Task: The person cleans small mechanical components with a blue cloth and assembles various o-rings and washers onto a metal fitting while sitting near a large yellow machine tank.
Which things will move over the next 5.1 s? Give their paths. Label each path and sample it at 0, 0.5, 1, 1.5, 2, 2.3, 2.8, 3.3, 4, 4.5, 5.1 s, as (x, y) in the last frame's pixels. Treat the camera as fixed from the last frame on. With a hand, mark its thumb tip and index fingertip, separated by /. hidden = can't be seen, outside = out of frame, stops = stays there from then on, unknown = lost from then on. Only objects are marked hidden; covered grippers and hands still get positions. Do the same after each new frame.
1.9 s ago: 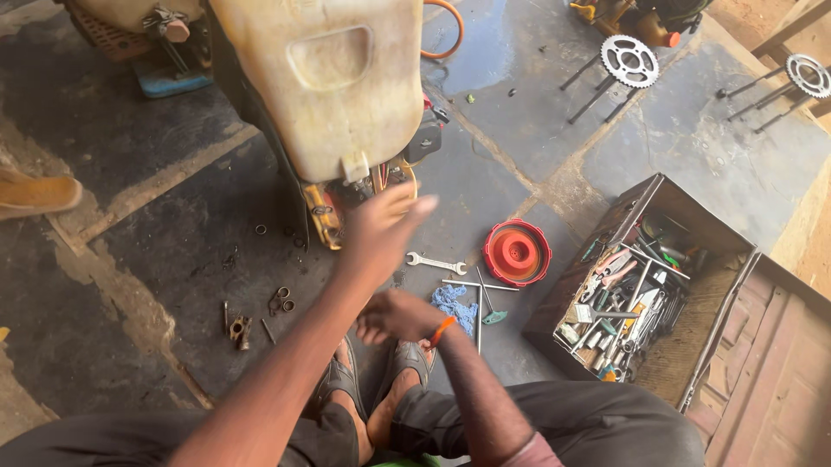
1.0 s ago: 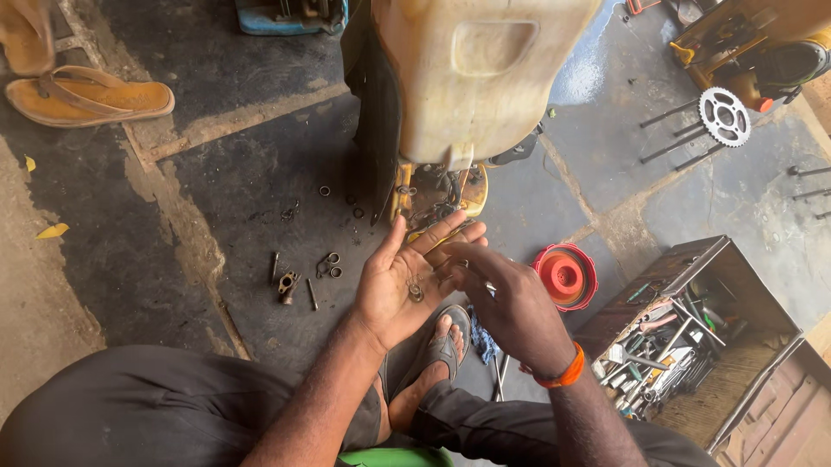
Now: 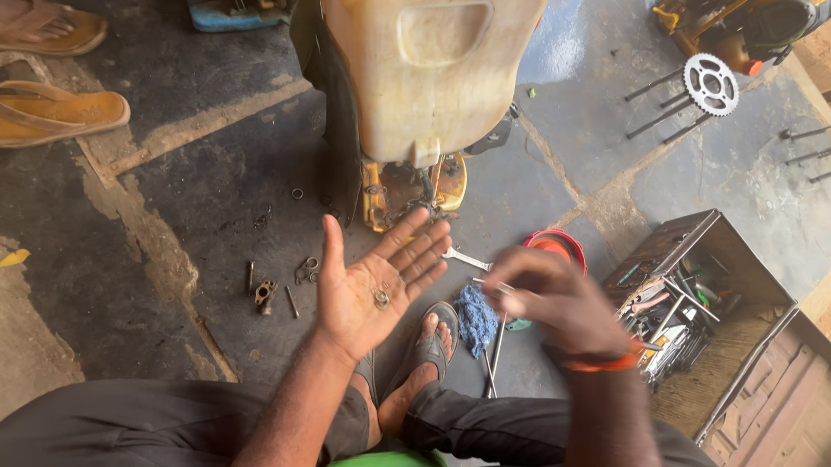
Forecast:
small brass fitting: (382, 298) (382, 297) (398, 307) (398, 310) (393, 323) (392, 315) (390, 319) hidden hidden hidden hidden
left hand: (323, 216)/(428, 214) (324, 216)/(427, 209) (344, 220)/(446, 216) (368, 227)/(447, 235) (383, 233)/(447, 245) (413, 259)/(427, 252) (418, 267)/(427, 257) (433, 270)/(439, 260) (429, 269)/(434, 266) (421, 268)/(424, 266) (421, 270)/(430, 272)
right hand: (519, 305)/(502, 296) (503, 248)/(505, 242) (428, 292)/(433, 266) (419, 306)/(413, 284) (417, 314)/(417, 288) (451, 281)/(462, 265) (457, 283)/(465, 267) (463, 277)/(458, 258) (482, 275)/(478, 271) (485, 266)/(480, 267) (458, 285)/(458, 278)

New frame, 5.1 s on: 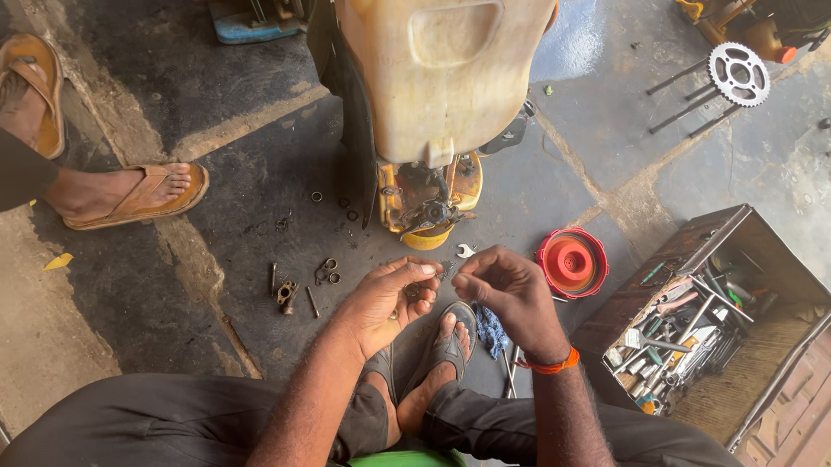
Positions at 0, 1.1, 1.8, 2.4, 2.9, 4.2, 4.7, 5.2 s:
small brass fitting: hidden (401, 310) (401, 310) (397, 305) (388, 304) hidden (396, 293) (394, 304)
left hand: (426, 267)/(436, 269) (423, 255)/(443, 261) (396, 233)/(454, 260) (389, 228)/(449, 250) (393, 235)/(430, 240) (415, 250)/(436, 231) (405, 244)/(425, 229) (405, 256)/(422, 239)
right hand: (463, 282)/(464, 275) (463, 280)/(463, 267) (435, 296)/(435, 278) (429, 295)/(425, 279) (413, 281)/(421, 264) (399, 309)/(403, 284) (499, 301)/(491, 291) (482, 261)/(477, 254)

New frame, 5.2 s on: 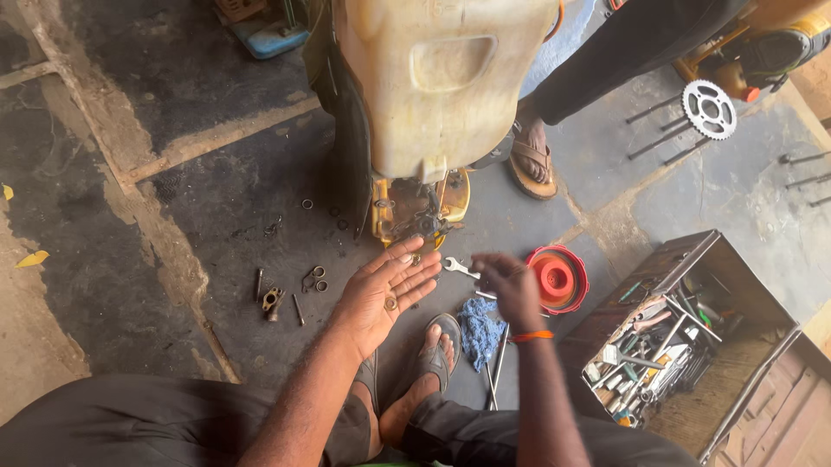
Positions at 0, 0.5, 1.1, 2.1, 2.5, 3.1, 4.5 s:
blue cloth: (480, 333) (480, 333) (480, 333) (480, 333) (480, 333) (480, 333) (461, 305)
left hand: (404, 256)/(421, 240) (426, 264)/(438, 245) (436, 270)/(452, 256) (404, 251)/(419, 232) (420, 259)/(435, 243) (403, 265)/(422, 250) (411, 262)/(411, 259)
right hand: (478, 264)/(472, 257) (448, 269)/(442, 261) (448, 273)/(459, 249) (399, 308)/(397, 290) (434, 273)/(436, 260) (412, 284)/(415, 268) (454, 303)/(467, 296)

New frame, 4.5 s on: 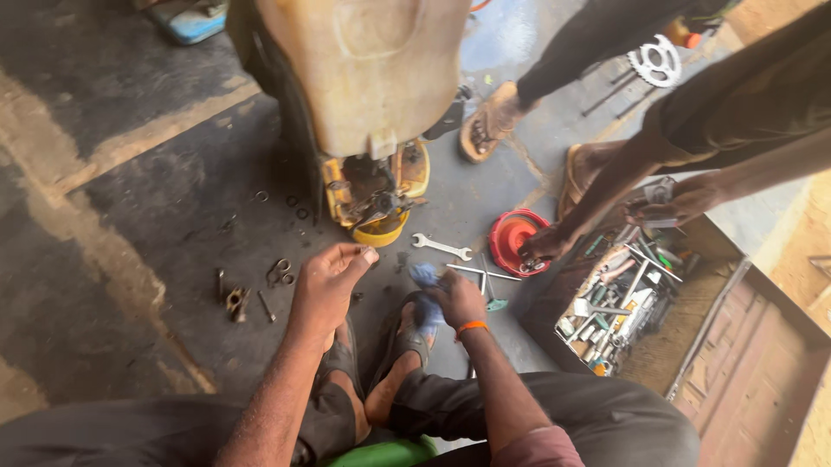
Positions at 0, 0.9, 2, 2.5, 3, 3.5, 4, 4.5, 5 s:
blue cloth: (427, 293) (440, 285) (463, 292) stops
small clear plastic packet: hidden hidden hidden (397, 254) (372, 284) (361, 289) (368, 294) stops
small brass fitting: hidden hidden hidden (338, 260) (333, 279) hidden hidden hidden hidden
left hand: (371, 255)/(372, 253) (364, 259)/(361, 258) (350, 239)/(351, 237) (340, 273)/(348, 251) (334, 287)/(344, 287) (326, 285)/(333, 285) (330, 289)/(337, 297) stops
right hand: (429, 292)/(441, 283) (452, 283)/(451, 270) (642, 215)/(648, 221) (428, 249)/(424, 244) (391, 275)/(389, 268) (385, 286)/(375, 281) (384, 267)/(381, 291) (382, 262)/(359, 287) (397, 259)/(366, 276)

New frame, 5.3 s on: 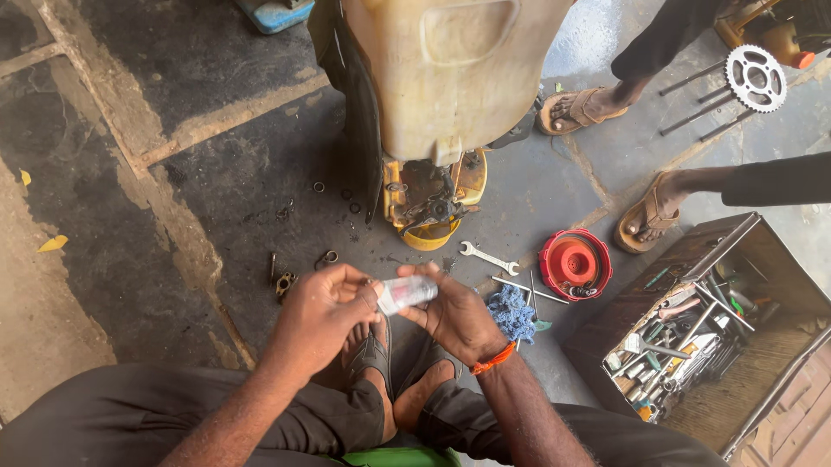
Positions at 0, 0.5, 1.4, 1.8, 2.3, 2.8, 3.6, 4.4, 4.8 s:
small clear plastic packet: (405, 293) (297, 200) (201, 85) stops
small brass fitting: hidden hidden (259, 218) (277, 221) (303, 236) (321, 243) (336, 246) stops
bunch of black o-rings: (421, 304) (431, 282) hidden hidden hidden hidden hidden hidden hidden
round red plastic lid: (575, 265) (575, 265) (575, 265) (575, 265) (575, 265) (575, 265) (557, 252) (553, 255) (551, 262)
left hand: (377, 291)/(377, 291) (265, 241)/(256, 227) (251, 222)/(252, 222) (271, 230)/(271, 225) (298, 245)/(299, 232) (322, 251)/(321, 238) (340, 253)/(339, 244) (339, 256)/(339, 252) (342, 258)/(341, 253)
right hand: (435, 265)/(404, 274) (444, 263)/(414, 271) (570, 263)/(564, 255) (553, 263)/(553, 256) (550, 266)/(547, 261) (549, 272)/(545, 262) (533, 271)/(535, 267) (528, 277)/(530, 272) (529, 276)/(532, 276)

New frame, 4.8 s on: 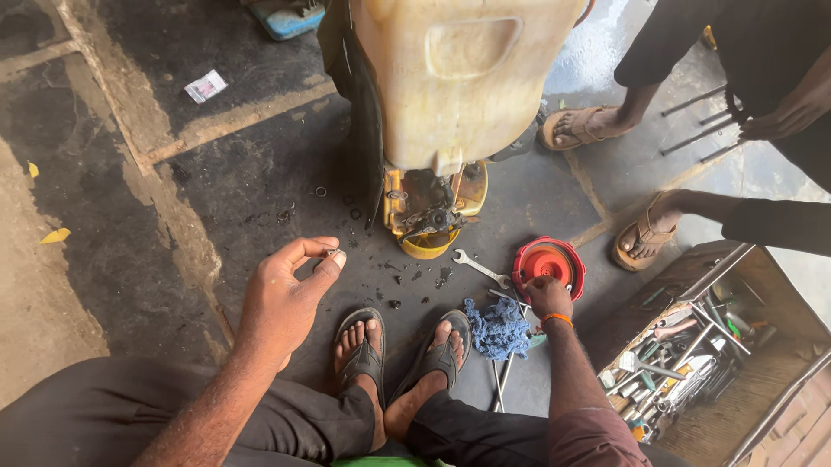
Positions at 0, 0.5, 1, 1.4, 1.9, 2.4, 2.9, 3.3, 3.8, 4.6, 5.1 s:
small brass fitting: (334, 253) (362, 270) (381, 292) (391, 299) (397, 305) (402, 312) (401, 296) (409, 299) (400, 319) hidden hidden
black rubber o-ring: hidden (490, 239) (446, 272) (434, 282) (419, 296) (403, 309) (401, 293) (415, 299) hidden hidden hidden
left hand: (338, 260)/(337, 255) (364, 278)/(364, 273) (384, 301)/(389, 298) (386, 301)/(408, 301) (390, 294)/(411, 303) (396, 327)/(397, 302) (400, 305)/(392, 284) (388, 296)/(414, 302) (388, 299)/(414, 318) (356, 269)/(376, 280) (345, 267)/(369, 276)
right hand: (525, 286)/(529, 286) (504, 243)/(488, 223) (463, 279)/(439, 257) (406, 312)/(394, 285) (402, 314)/(397, 282) (417, 323)/(408, 309) (410, 310)/(411, 294) (401, 318)/(402, 282) (391, 343)/(394, 303) (470, 290)/(474, 282) (438, 296)/(439, 285)

